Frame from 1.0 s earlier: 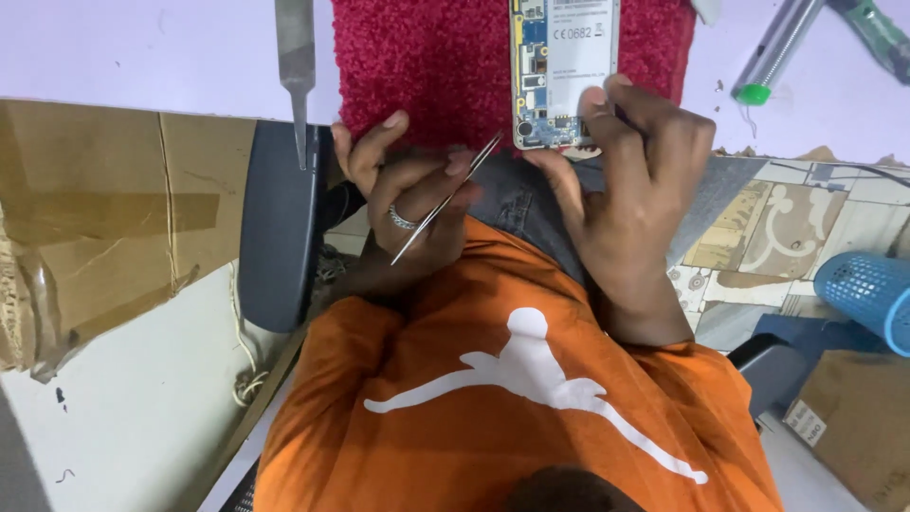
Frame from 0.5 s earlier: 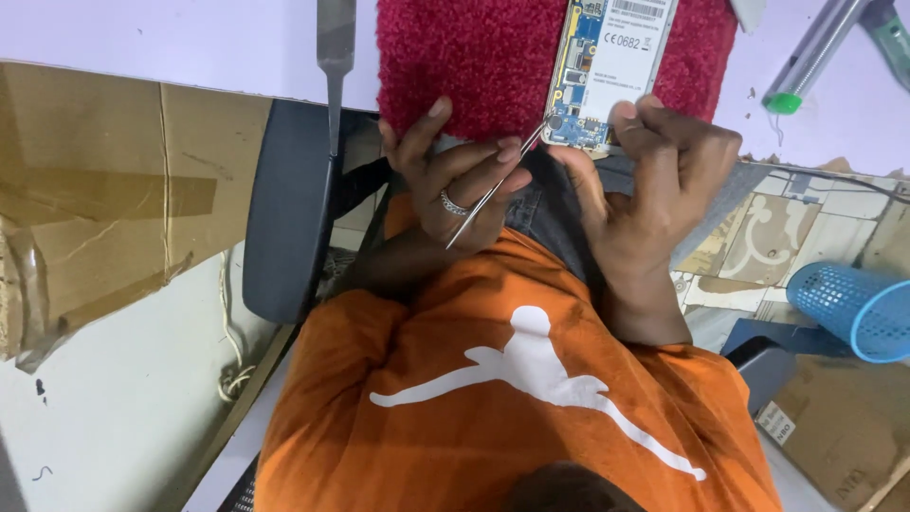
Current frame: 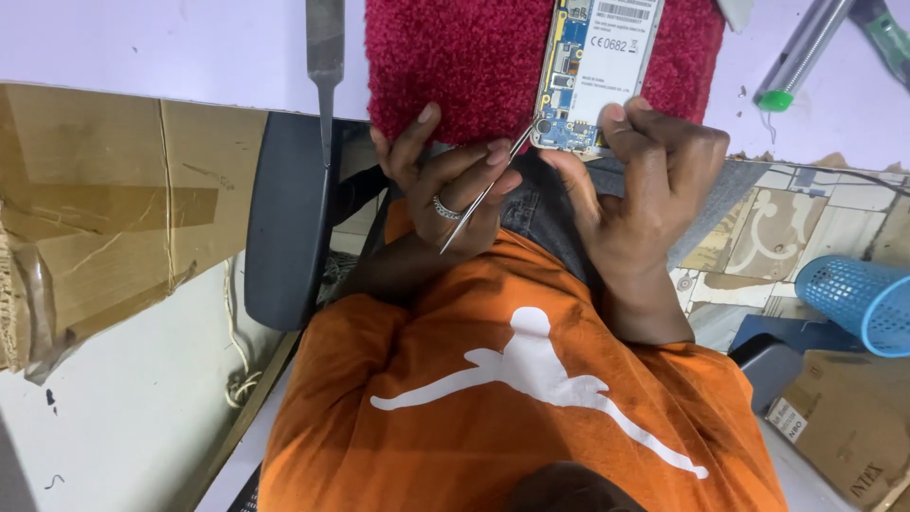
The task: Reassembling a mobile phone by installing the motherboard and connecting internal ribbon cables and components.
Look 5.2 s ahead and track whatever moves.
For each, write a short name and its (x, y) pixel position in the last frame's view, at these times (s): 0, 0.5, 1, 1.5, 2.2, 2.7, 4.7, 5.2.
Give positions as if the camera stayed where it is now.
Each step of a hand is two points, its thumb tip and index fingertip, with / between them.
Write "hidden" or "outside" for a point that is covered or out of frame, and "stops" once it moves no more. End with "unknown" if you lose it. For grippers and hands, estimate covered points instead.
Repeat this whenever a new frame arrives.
metal tweezers: (489, 186) (491, 186) (495, 191) (501, 194) (508, 203) (512, 208) (526, 188) (530, 190)
opened smartphone with exposed circuit board: (597, 60) (600, 61) (602, 61) (602, 65) (604, 67) (605, 63) (630, 61) (630, 61)
left hand: (514, 174)/(505, 161) (519, 174)/(509, 156) (522, 174)/(515, 164) (527, 176)/(520, 162) (535, 175)/(534, 164) (535, 183)/(542, 168) (554, 151)/(557, 162) (559, 142)/(565, 157)

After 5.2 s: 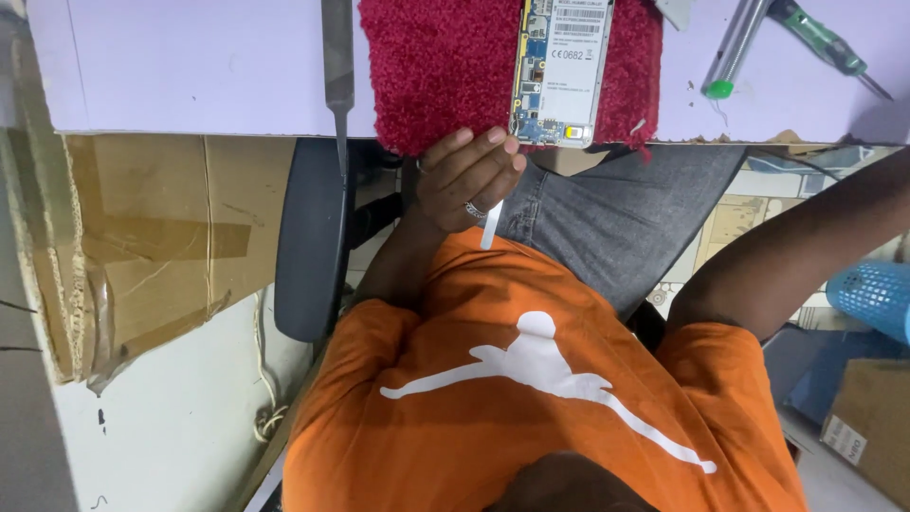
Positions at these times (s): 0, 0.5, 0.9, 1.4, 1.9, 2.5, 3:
gray-handled soldering iron: hidden (772, 111) (683, 92) (657, 104) (655, 110) (663, 111) (647, 122)
left hand: (520, 150)/(525, 160) (514, 164)/(515, 173) stops

